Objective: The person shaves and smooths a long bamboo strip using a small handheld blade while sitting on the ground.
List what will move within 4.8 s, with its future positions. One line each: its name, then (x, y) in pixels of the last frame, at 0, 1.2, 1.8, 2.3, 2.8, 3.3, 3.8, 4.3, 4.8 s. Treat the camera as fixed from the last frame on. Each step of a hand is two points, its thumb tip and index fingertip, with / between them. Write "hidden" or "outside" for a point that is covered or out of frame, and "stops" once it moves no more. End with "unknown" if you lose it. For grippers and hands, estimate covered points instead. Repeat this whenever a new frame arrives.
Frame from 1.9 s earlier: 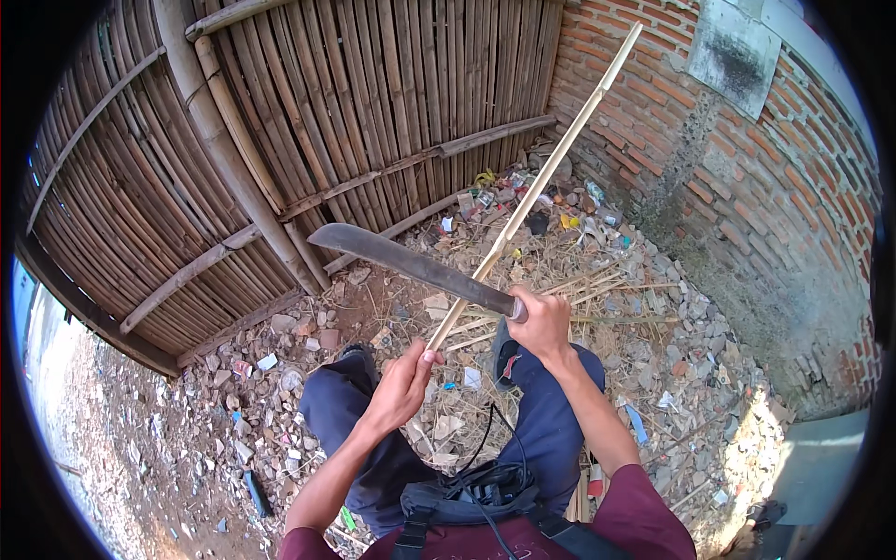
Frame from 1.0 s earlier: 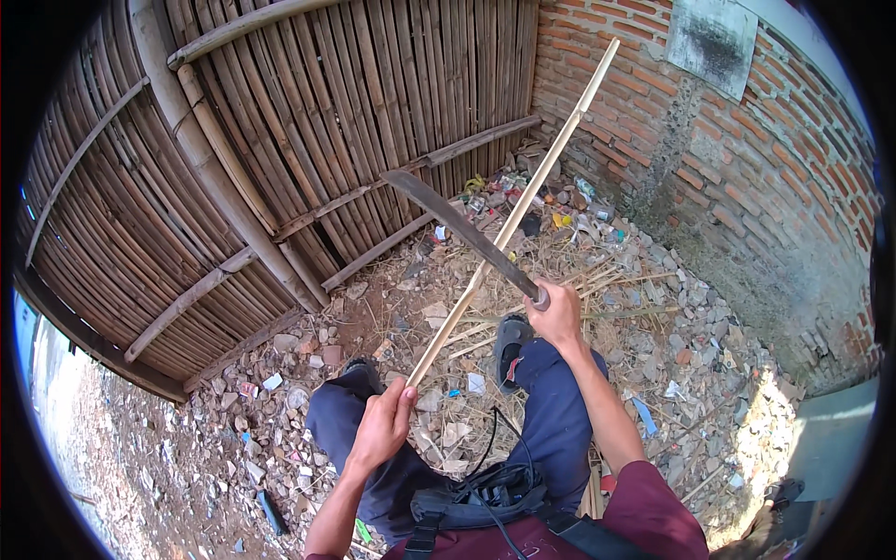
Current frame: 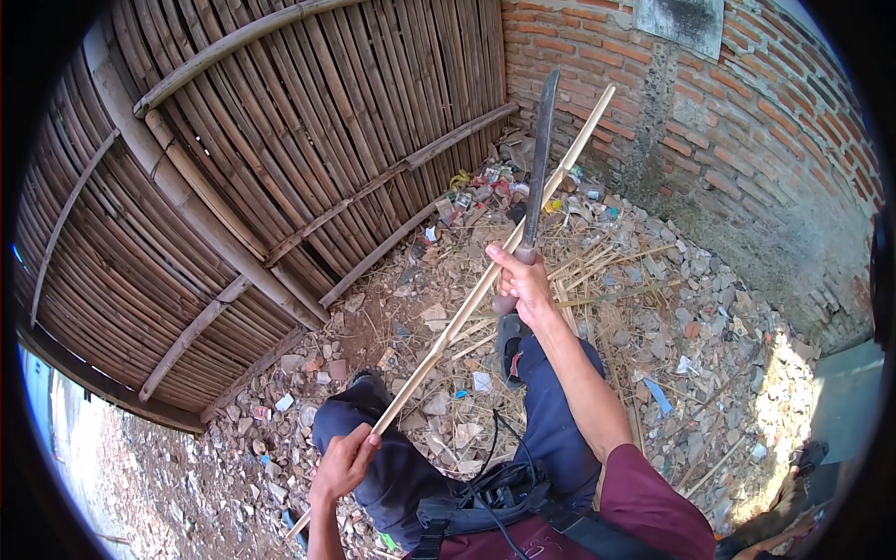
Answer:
long pale bamboo strip: (455, 325) (454, 289) (459, 297) (456, 319) (456, 327) (462, 330) (467, 330) (480, 298) (476, 302)
machete: (536, 193) (382, 314) (389, 309) (442, 231) (438, 257) (523, 169) (578, 185) (568, 186) (448, 243)
left hand: (375, 436)/(372, 448) (426, 354)/(428, 371) (427, 373)/(427, 386) (423, 391)/(424, 409) (419, 406)/(421, 422) (407, 420)/(408, 435) (399, 423)/(401, 442) (437, 379)/(432, 364) (447, 362)/(433, 378)
right hand: (493, 250)/(494, 256) (479, 334)/(476, 323) (485, 333)/(478, 320) (505, 293)/(503, 283) (512, 300)/(509, 291) (507, 277)/(489, 253) (525, 268)/(498, 257) (501, 276)/(481, 272) (532, 291)/(529, 284)

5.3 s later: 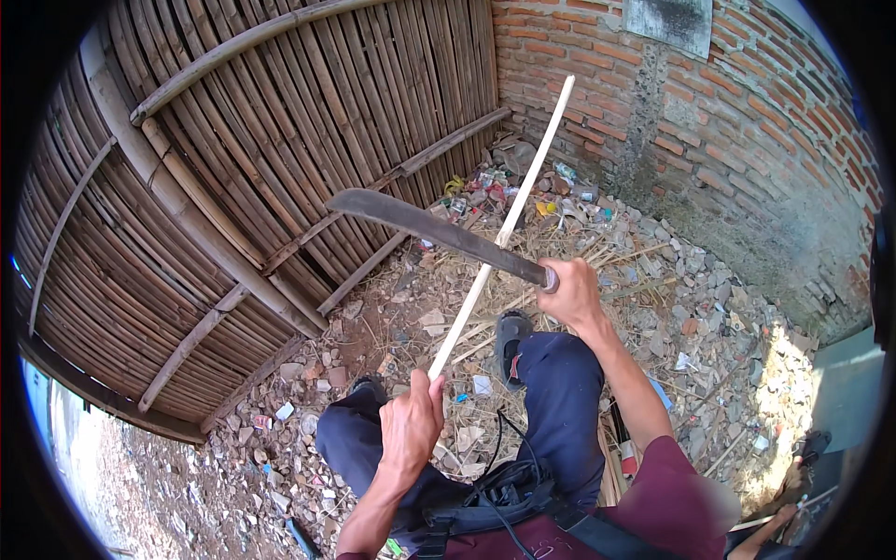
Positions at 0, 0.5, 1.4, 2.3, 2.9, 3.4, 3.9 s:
long pale bamboo strip: (462, 319) (458, 328) (455, 338) (464, 368) (472, 357) (327, 360) (321, 340)
machete: (451, 237) (441, 261) (424, 302) (553, 198) (479, 294) (683, 279) (652, 398)
left hand: (441, 379)/(425, 392) (435, 386)/(421, 396) (428, 399)/(413, 404) (420, 433)/(406, 438) (433, 422)/(419, 426) (319, 459)/(319, 465) (301, 415)/(304, 424)
right hand: (538, 290)/(532, 278) (539, 294)/(534, 279) (523, 308)/(522, 299) (585, 270)/(582, 263) (565, 304)/(558, 291) (681, 277)/(675, 281) (647, 423)/(646, 430)

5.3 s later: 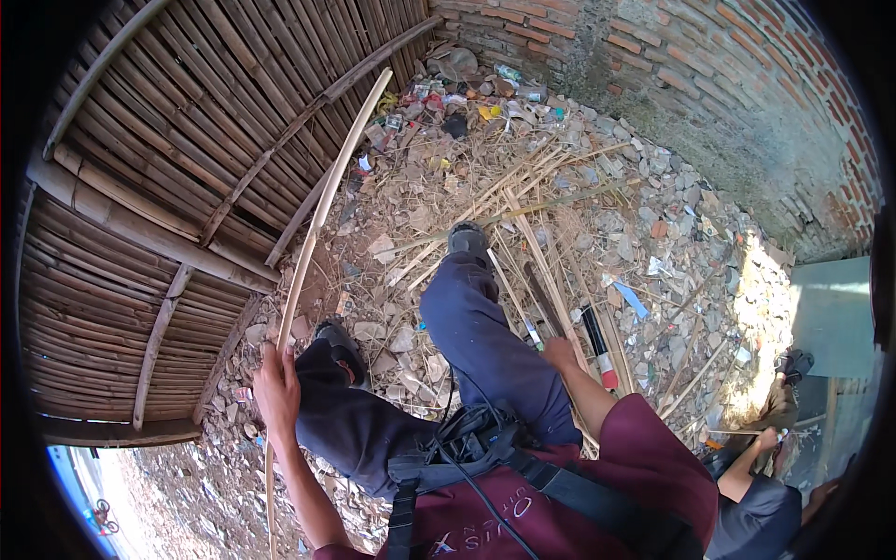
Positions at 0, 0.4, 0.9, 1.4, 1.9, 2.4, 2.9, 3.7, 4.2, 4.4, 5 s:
long pale bamboo strip: (290, 308) (297, 313) (309, 296) (336, 247) (328, 248) (328, 247) (338, 255) (330, 251) (331, 244) (335, 249) (334, 257)
small green-handled knife: (535, 336) (539, 342) (542, 306) (515, 161) (373, 201) (359, 208) (364, 195) (367, 153) (354, 181) (365, 194) (358, 198)
left hand: (286, 348)/(281, 362) (291, 346)/(288, 360) (313, 330)/(315, 351) (333, 263)/(346, 281) (328, 251)/(344, 261) (329, 249)/(340, 258) (339, 254)/(347, 269) (329, 277)/(344, 292) (336, 235)/(349, 241) (335, 238)/(349, 246) (335, 247)/(342, 263)
right hand: (541, 354)/(550, 349) (540, 355)/(549, 349) (545, 317)/(549, 322) (508, 192)/(501, 195) (376, 206)/(368, 204) (364, 209)/(353, 208) (372, 192)/(371, 195) (350, 176)/(348, 185) (346, 195)/(342, 198) (368, 195)/(353, 193) (366, 193)/(358, 191)

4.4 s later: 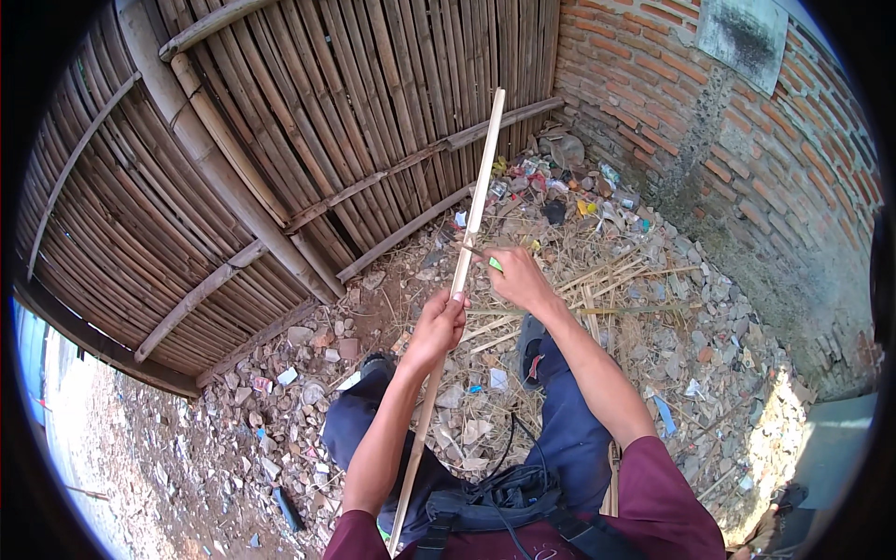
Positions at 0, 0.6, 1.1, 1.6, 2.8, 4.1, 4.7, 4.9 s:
long pale bamboo strip: (454, 302) (453, 310) (449, 313) (443, 307) (440, 321) (410, 352) (456, 307) (459, 306)
small green-handled knife: (487, 259) (477, 260) (474, 256) (552, 216) (491, 243) (562, 258) (530, 212) (527, 221)
left hand: (458, 293)/(467, 304) (457, 302)/(459, 319) (455, 299)/(456, 316) (446, 310)/(446, 329) (444, 325)/(438, 345) (400, 395)/(401, 416) (456, 318)/(467, 321) (460, 305)/(462, 310)
right hand: (495, 263)/(480, 255) (492, 260)/(484, 254) (487, 252)/(487, 254) (547, 221)/(551, 225) (496, 251)/(493, 250) (557, 267)/(559, 271) (507, 228)/(491, 227) (498, 231)/(488, 229)

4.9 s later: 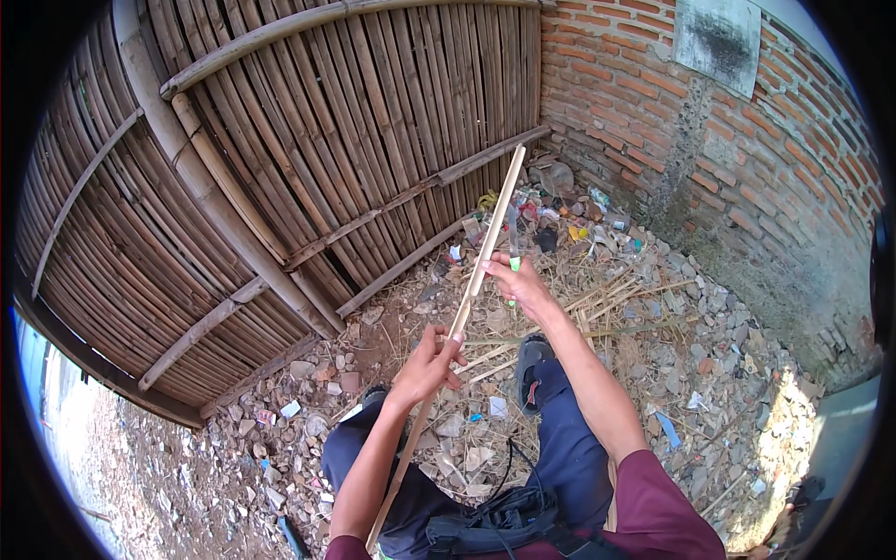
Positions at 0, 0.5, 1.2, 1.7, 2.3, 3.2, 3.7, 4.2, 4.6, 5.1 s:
long pale bamboo strip: (452, 336) (441, 340) (442, 339) (440, 364) (445, 383) (443, 412) (445, 422) (411, 381) (445, 342) (437, 350)
small green-handled knife: (514, 252) (481, 289) (467, 305) (496, 264) (500, 268) (519, 259) (533, 249) (544, 259) (483, 279) (465, 304)
left hand: (452, 335)/(455, 339) (445, 329)/(450, 345) (444, 332)/(447, 357) (442, 361)/(442, 387) (441, 391)/(438, 414) (436, 434)/(434, 457) (441, 450)/(435, 464) (414, 384)/(418, 404) (451, 329)/(453, 342) (442, 331)/(448, 345)
right hand: (486, 263)/(477, 262) (480, 290)/(472, 292) (477, 304)/(475, 300) (506, 269)/(502, 269) (501, 267)/(504, 271) (508, 270)/(507, 274) (543, 260)/(543, 256) (539, 267)/(540, 274) (489, 281)/(484, 278) (476, 309)/(463, 299)

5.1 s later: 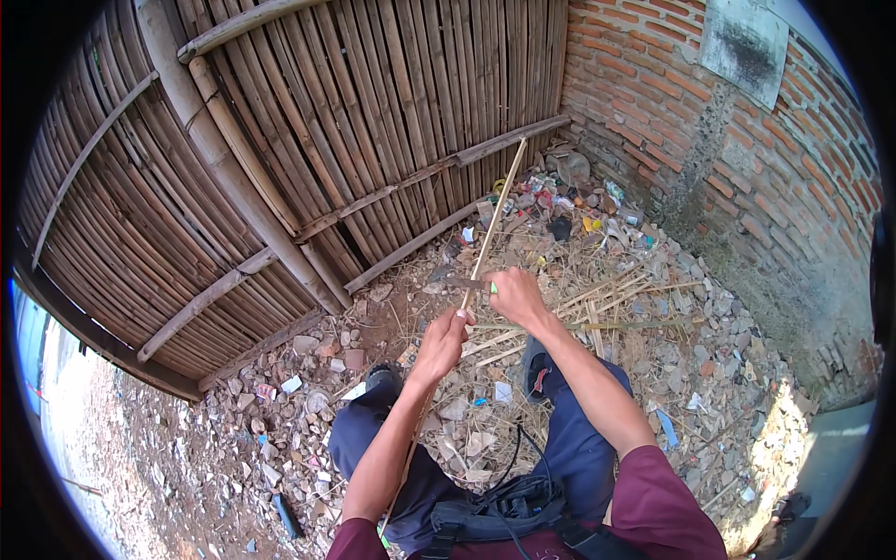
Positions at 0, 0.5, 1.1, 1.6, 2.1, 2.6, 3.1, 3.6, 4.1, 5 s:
long pale bamboo strip: (455, 330) (455, 332) (455, 335) (466, 355) (452, 336) (463, 373) (449, 403) (455, 323) (449, 339) (440, 340)
small green-handled knife: (484, 286) (482, 288) (479, 290) (544, 241) (476, 294) (534, 246) (564, 248) (547, 286) (517, 256) (508, 262)
left hand: (462, 312)/(466, 326) (467, 315)/(461, 322) (468, 324)/(457, 325) (474, 353)/(466, 363) (461, 324)/(459, 335) (468, 375)/(457, 384) (450, 415)/(444, 423) (452, 316)/(470, 331) (451, 328)/(466, 342) (441, 333)/(458, 348)
right hand: (496, 291)/(483, 280) (492, 292)/(483, 286) (486, 281)/(488, 282) (544, 247)/(540, 244) (487, 295)/(485, 294) (535, 251)/(533, 249) (567, 253)/(569, 256) (538, 283)/(539, 286) (522, 269)/(518, 258) (519, 265)/(516, 264)

